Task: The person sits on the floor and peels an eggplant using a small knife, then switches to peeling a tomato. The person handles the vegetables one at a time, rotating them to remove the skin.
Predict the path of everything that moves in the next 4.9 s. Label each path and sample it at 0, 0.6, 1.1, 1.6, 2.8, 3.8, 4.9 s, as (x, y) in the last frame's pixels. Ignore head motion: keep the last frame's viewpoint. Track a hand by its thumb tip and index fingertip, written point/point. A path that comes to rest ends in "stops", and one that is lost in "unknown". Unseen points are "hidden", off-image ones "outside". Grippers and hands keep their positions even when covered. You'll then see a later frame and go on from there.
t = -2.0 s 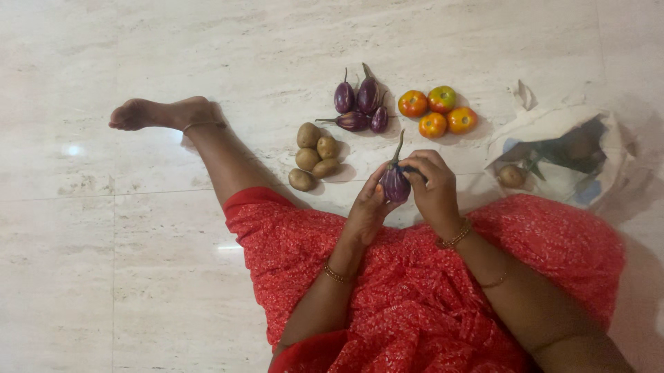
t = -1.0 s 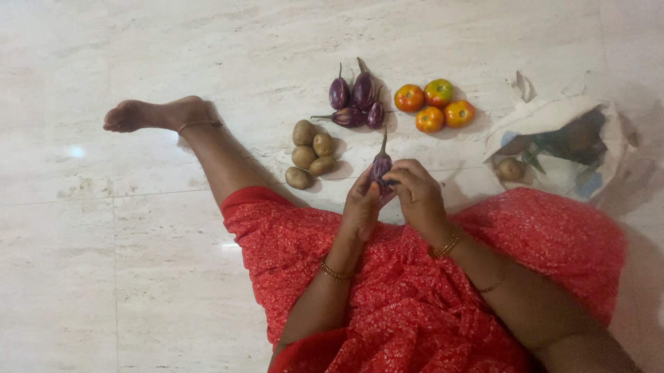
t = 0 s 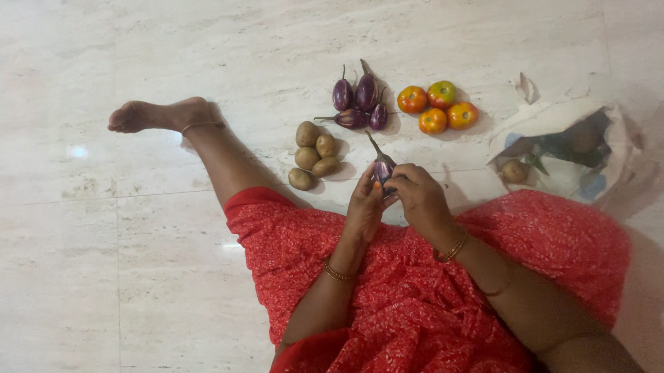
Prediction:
striped purple eggplant with long stem: (383, 175) (390, 181) (403, 188) (404, 189) (400, 186) (383, 173) (379, 168)
small blue-handled knife: (390, 191) (398, 179) (402, 164) (402, 157) (402, 161) (391, 181) (388, 186)
left hand: (380, 182)/(379, 162) (388, 186)/(385, 161) (402, 197)/(399, 170) (403, 199)/(400, 170) (384, 189)/(396, 167) (370, 179)/(382, 162) (366, 176)/(380, 159)
right hand: (398, 192)/(389, 183) (403, 180)/(396, 170) (411, 170)/(404, 160) (415, 169)/(406, 158) (415, 168)/(404, 158) (385, 181)/(382, 177) (378, 200)/(378, 182)

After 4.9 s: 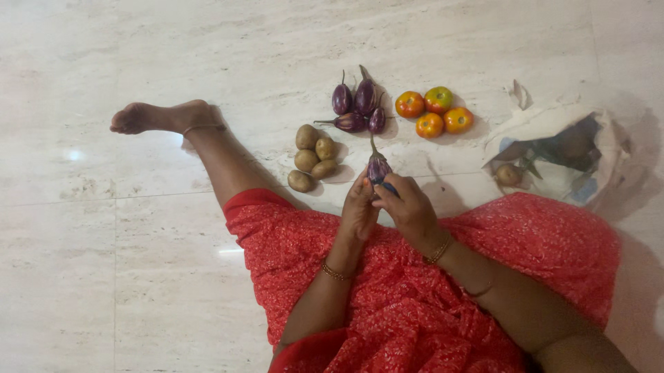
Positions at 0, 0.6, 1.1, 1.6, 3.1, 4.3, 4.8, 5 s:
striped purple eggplant with long stem: (379, 171) (406, 192) (382, 174) stops
small blue-handled knife: (388, 189) (404, 160) (390, 182) hidden hidden hidden hidden hidden
left hand: (366, 178)/(380, 163) (399, 197)/(401, 175) (372, 182)/(386, 171) (361, 183)/(381, 166) (363, 182)/(374, 162) (366, 178)/(380, 168) (378, 182)/(385, 172) (365, 181)/(377, 171)
right hand: (378, 203)/(378, 185) (409, 161)/(405, 152) (389, 194)/(383, 183) (391, 191)/(385, 181) (393, 190)/(390, 181) (384, 196)/(385, 188) (389, 191)/(388, 184) (387, 201)/(383, 194)

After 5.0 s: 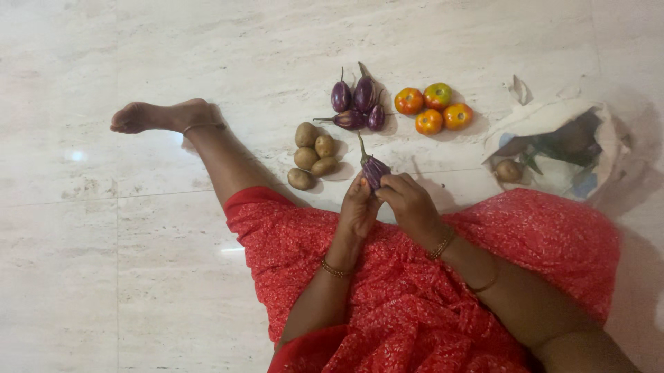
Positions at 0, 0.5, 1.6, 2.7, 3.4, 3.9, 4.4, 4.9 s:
striped purple eggplant with long stem: (376, 173) (375, 172) (396, 189) (411, 198) (407, 196) (398, 198) (405, 196) (392, 191)
small blue-handled knife: hidden hidden (394, 170) (432, 154) (411, 146) (387, 176) (439, 142) (410, 174)
left hand: (363, 178)/(375, 167) (361, 176)/(375, 165) (387, 188)/(398, 170) (402, 194)/(409, 176) (399, 194)/(404, 173) (395, 193)/(399, 184) (398, 193)/(402, 174) (384, 185)/(387, 169)
right hand: (385, 197)/(381, 190) (386, 191)/(383, 186) (399, 169)/(398, 162) (412, 151)/(417, 144) (410, 156)/(413, 151) (391, 185)/(393, 178) (424, 141)/(433, 135) (397, 180)/(398, 174)

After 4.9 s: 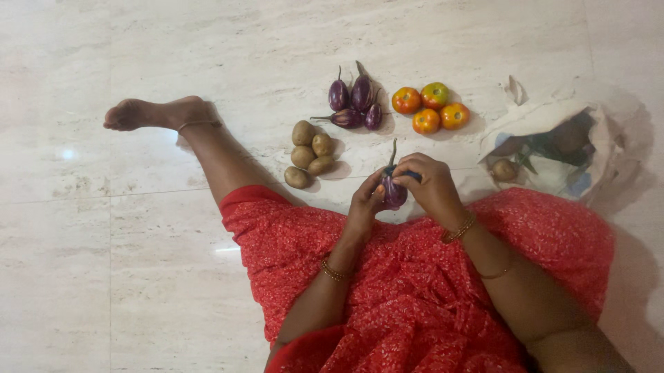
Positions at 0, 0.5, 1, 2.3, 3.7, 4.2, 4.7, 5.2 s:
striped purple eggplant with long stem: (392, 191) (395, 186) (393, 188) (374, 174) (371, 171) (393, 180) (385, 178) (385, 177)
small blue-handled knife: (410, 174) (423, 161) (415, 178) hidden hidden (413, 170) (407, 176) (401, 181)
left hand: (383, 185)/(386, 169) (386, 184)/(391, 166) (386, 186)/(392, 168) (373, 179)/(371, 159) (362, 177)/(371, 170) (388, 187)/(390, 168) (379, 181)/(385, 165) (378, 183)/(381, 167)
right hand: (397, 180)/(398, 174) (408, 167)/(411, 162) (401, 186)/(401, 177) (380, 189)/(382, 183) (374, 194)/(376, 189) (399, 169)/(400, 162) (391, 181)/(391, 175) (391, 182)/(392, 176)

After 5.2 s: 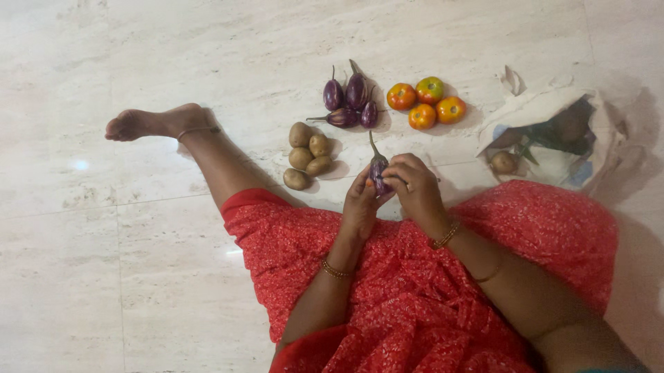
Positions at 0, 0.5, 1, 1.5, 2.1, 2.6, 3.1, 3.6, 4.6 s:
striped purple eggplant with long stem: (380, 175) (360, 156) (329, 123) (351, 143) (352, 143) stops
small blue-handled knife: (397, 179) (392, 184) (406, 178) (415, 170) (518, 134) (507, 137) (512, 139) (553, 136) hidden
white cloth bag: (547, 138) (547, 138) (547, 138) (547, 138) (547, 138) (547, 138) (547, 138) (547, 138) (568, 126)
left hand: (374, 181)/(377, 165) (362, 166)/(348, 144) (336, 123)/(319, 117) (359, 141)/(342, 145) (344, 141)/(330, 141) (345, 161)/(331, 141) (326, 150)/(319, 131) (348, 187)/(328, 153) (334, 185)/(328, 165)
right hand: (387, 180)/(387, 174) (390, 189)/(391, 183) (399, 185)/(401, 179) (406, 176)/(408, 170) (494, 139)/(504, 136) (486, 142)/(496, 138) (491, 144)/(500, 142) (527, 142)/(539, 142) (620, 114)/(613, 106)

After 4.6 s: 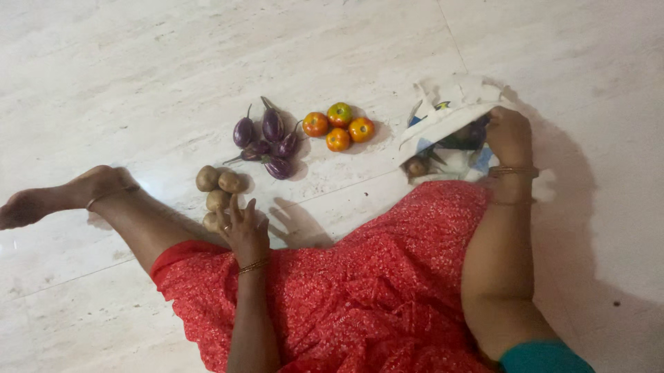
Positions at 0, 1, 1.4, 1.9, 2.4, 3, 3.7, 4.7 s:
small blue-handled knife: hidden hidden hidden hidden hidden (354, 247) (328, 224) (329, 226)
orange-red tomato: hidden hidden hidden hidden (442, 115) (334, 241) (332, 221) (333, 221)
white cloth bag: (456, 133) (462, 138) (454, 140) (447, 151) (438, 152) (431, 162) stops
left hand: (264, 220)/(254, 201) (283, 240)/(279, 226) (283, 240)/(281, 227) (285, 241)/(283, 229) (288, 249)/(286, 235) (334, 247)/(330, 224) (348, 233)/(332, 204) (335, 218)/(334, 197)
right hand: (493, 117)/(487, 111) (477, 110)/(485, 116) (463, 127)/(476, 128) (429, 135)/(439, 126) (427, 126)/(437, 107) (334, 252)/(331, 212) (336, 222)/(322, 213) (336, 224)/(329, 221)

